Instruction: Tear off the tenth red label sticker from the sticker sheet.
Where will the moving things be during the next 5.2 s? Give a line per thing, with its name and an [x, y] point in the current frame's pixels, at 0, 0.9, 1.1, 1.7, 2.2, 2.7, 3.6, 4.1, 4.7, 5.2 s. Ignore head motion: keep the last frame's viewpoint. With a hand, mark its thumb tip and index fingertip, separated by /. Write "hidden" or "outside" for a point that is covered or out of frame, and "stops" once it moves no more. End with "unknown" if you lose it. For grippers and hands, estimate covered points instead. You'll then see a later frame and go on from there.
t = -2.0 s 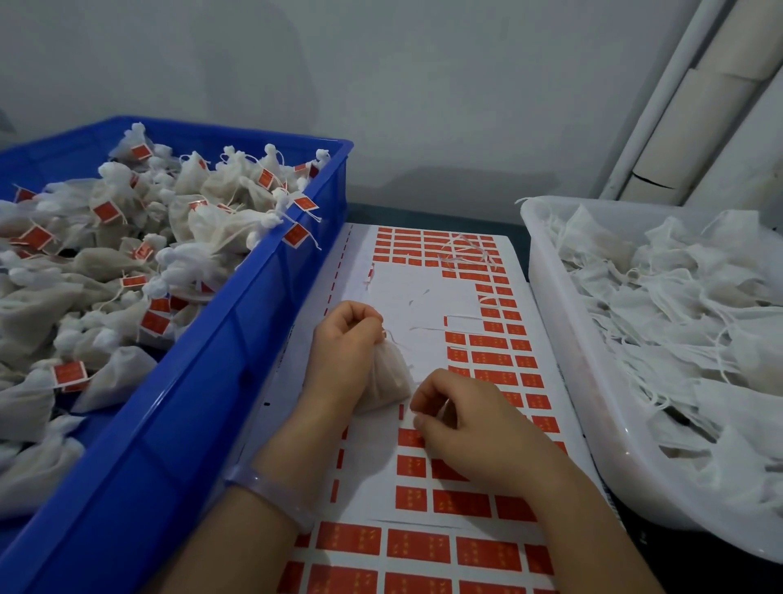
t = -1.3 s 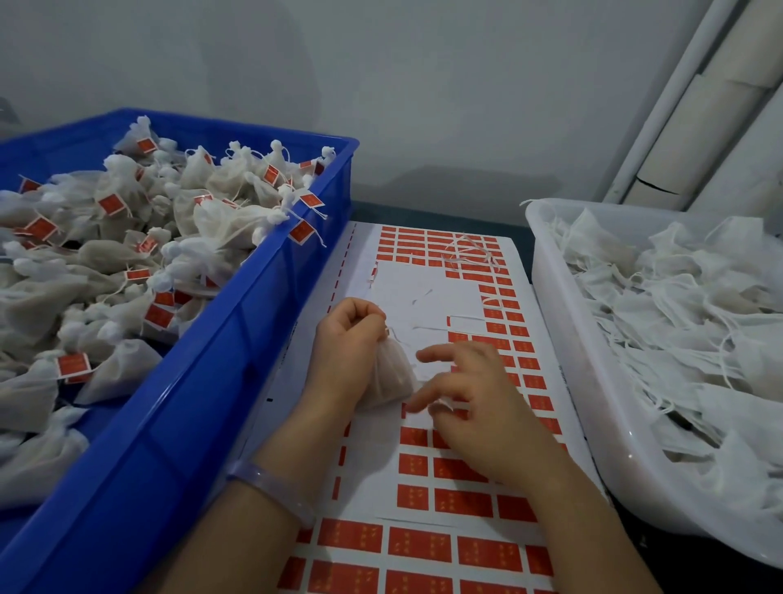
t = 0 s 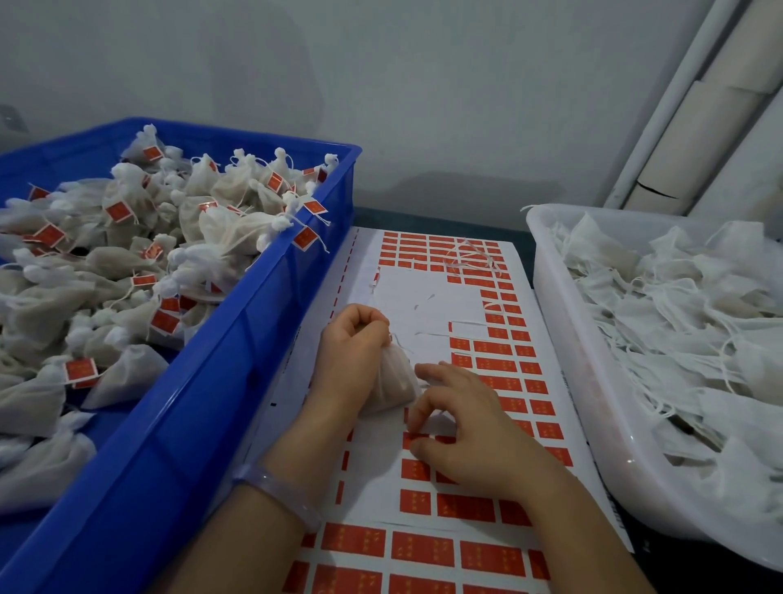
white drawstring tea bag: [391, 378] [391, 375] [392, 374] [392, 378] [393, 379] [393, 379] [392, 379] [386, 374] [379, 368] [380, 370]
left hand: [380, 324]/[388, 323] [380, 323]/[388, 322] [380, 323]/[388, 323] [380, 323]/[388, 323] [380, 324]/[388, 323] [381, 325]/[389, 326] [379, 323]/[387, 323] [376, 322]/[384, 321] [361, 314]/[367, 310] [367, 318]/[375, 319]
right hand: [399, 435]/[401, 427] [401, 437]/[385, 424] [402, 438]/[394, 436] [402, 435]/[391, 417] [395, 436]/[394, 426] [399, 439]/[397, 428] [396, 449]/[393, 421] [405, 413]/[395, 372] [404, 407]/[405, 411] [416, 400]/[420, 422]

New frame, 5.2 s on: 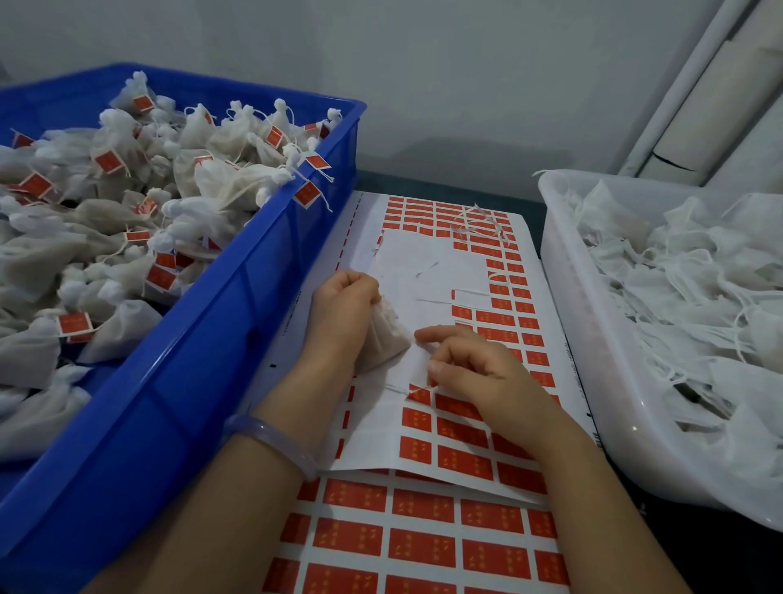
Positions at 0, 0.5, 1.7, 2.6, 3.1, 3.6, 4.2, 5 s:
right hand: [420, 363]/[424, 384] [429, 354]/[424, 362] [398, 401]/[401, 396] [401, 404]/[399, 394] [401, 405]/[402, 391] [401, 406]/[405, 398] [401, 408]/[409, 392] [406, 418]/[408, 426]

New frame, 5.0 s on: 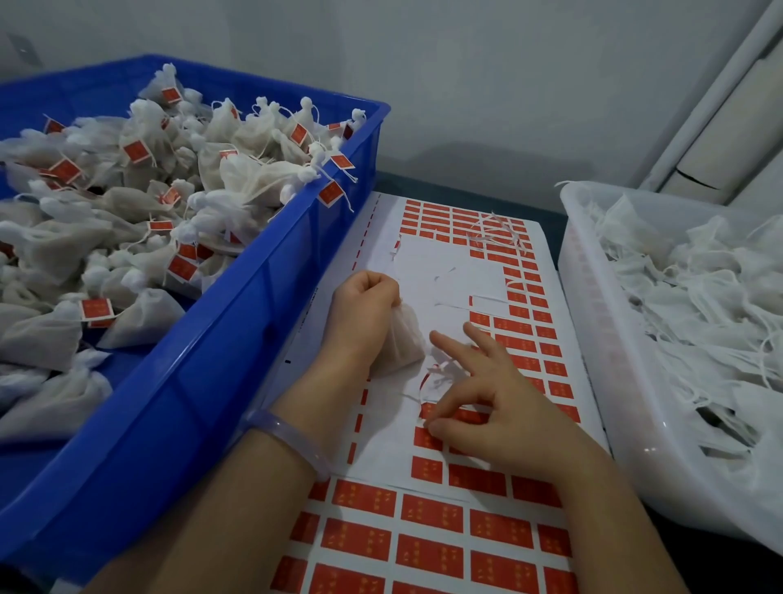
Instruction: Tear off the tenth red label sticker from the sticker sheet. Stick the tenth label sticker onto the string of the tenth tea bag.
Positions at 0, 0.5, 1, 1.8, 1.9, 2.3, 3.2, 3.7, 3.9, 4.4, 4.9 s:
white drawstring tea bag: [400, 340] [399, 340] [399, 341] [436, 347] [443, 364] [439, 366] [456, 412] [460, 416] stops
red label sticker: [431, 412] [429, 411] [440, 411] [505, 329] [507, 326] [505, 323] [519, 318] [477, 325] [476, 327] [471, 333] [470, 333]
left hand: [391, 284]/[400, 283] [392, 284]/[398, 285] [391, 284]/[399, 285] [441, 291]/[439, 282] [451, 308]/[450, 300] [462, 314]/[484, 312] [472, 358]/[503, 319] [481, 364]/[511, 303] [480, 364]/[510, 302] [483, 366]/[517, 305] [481, 364]/[520, 309]
right hand: [418, 423]/[419, 430] [417, 398]/[403, 391] [431, 388]/[430, 399] [510, 322]/[510, 318] [511, 321]/[516, 313] [516, 315]/[510, 310] [523, 319]/[503, 309] [488, 330]/[476, 316] [485, 333]/[470, 324] [472, 327]/[471, 325] [477, 325]/[471, 319]

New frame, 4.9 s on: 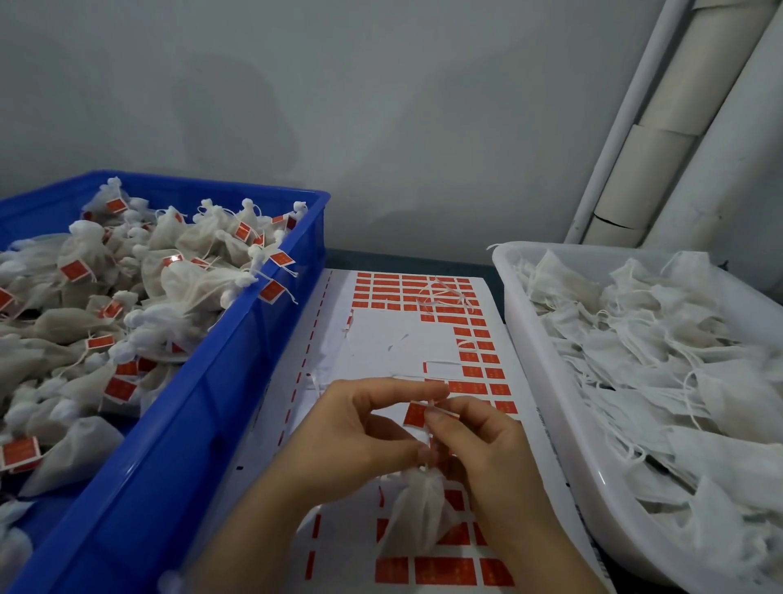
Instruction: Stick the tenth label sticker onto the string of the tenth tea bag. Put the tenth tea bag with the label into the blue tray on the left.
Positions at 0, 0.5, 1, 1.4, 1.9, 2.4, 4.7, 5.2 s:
white drawstring tea bag: [418, 514] [410, 504] [408, 505] [405, 506] [406, 526] [399, 508] [182, 285] [174, 287]
red label sticker: [420, 415] [416, 415] [417, 416] [418, 420] [423, 429] [419, 412] [216, 278] [208, 297]
left hand: [433, 448]/[458, 389] [414, 423]/[412, 392] [417, 425]/[418, 402] [422, 431]/[427, 413] [434, 443]/[455, 406] [417, 420]/[427, 402] unknown
right hand: [425, 406]/[418, 401] [431, 421]/[418, 411] [429, 428]/[413, 393] [429, 434]/[409, 413] [415, 446]/[400, 415] [435, 419]/[422, 410] [218, 277]/[220, 272] [208, 276]/[231, 291]

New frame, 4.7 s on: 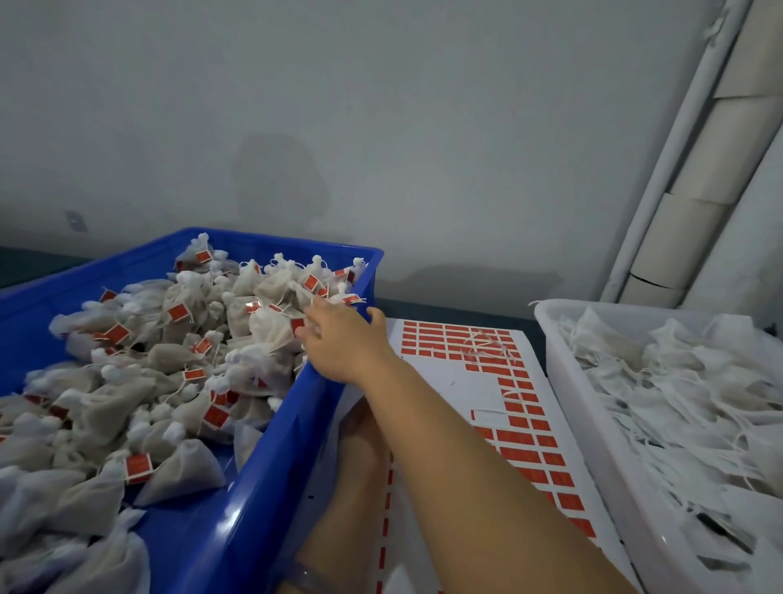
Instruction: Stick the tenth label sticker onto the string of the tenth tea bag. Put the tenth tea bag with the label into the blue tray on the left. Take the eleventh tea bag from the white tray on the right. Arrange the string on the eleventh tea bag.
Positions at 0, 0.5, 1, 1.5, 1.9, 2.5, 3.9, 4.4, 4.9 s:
red label sticker: [298, 325] [292, 341] [350, 323] stops
white drawstring tea bag: hidden hidden hidden hidden hidden [642, 422] [439, 502] [427, 492] [456, 486]
right hand: [303, 325]/[301, 320] [296, 323]/[309, 337] [417, 311]/[420, 303] [574, 406]/[576, 405] [585, 418]/[583, 414] [602, 382]/[606, 391] [476, 450]/[469, 436] [501, 422]/[514, 438] [478, 437]/[457, 458]

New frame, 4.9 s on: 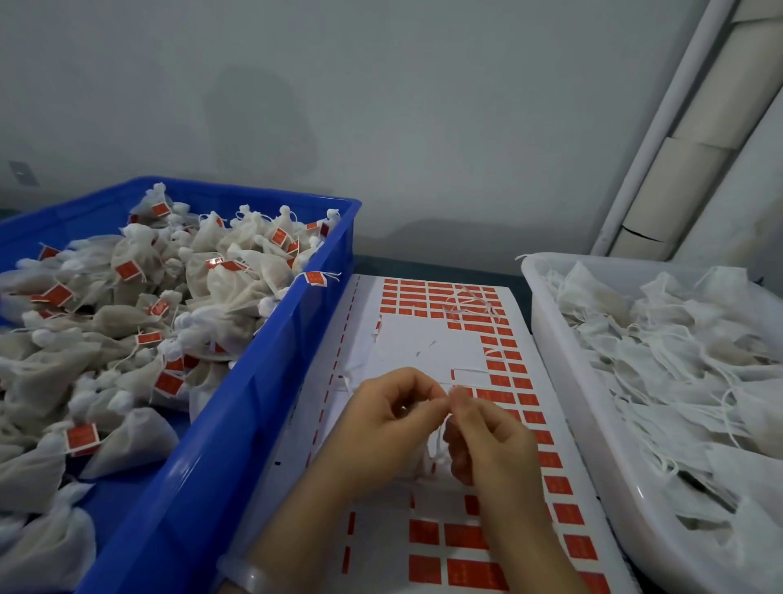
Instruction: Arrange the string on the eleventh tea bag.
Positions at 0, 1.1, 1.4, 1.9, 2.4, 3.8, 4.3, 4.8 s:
white drawstring tea bag: [429, 451] [458, 452] [451, 438] [461, 422] [455, 437] [436, 460] [441, 459] [454, 446]
left hand: [445, 392]/[449, 402] [427, 418]/[423, 416] [437, 413]/[449, 407] [439, 395]/[458, 379] [477, 418]/[475, 401] [475, 416]/[477, 400] [476, 416]/[478, 399] [475, 404]/[466, 410]
right hand: [453, 399]/[431, 421] [459, 417]/[442, 412] [455, 405]/[445, 392] [477, 397]/[456, 381] [475, 404]/[458, 384] [459, 415]/[441, 403] [465, 410]/[447, 397] [474, 404]/[474, 410]

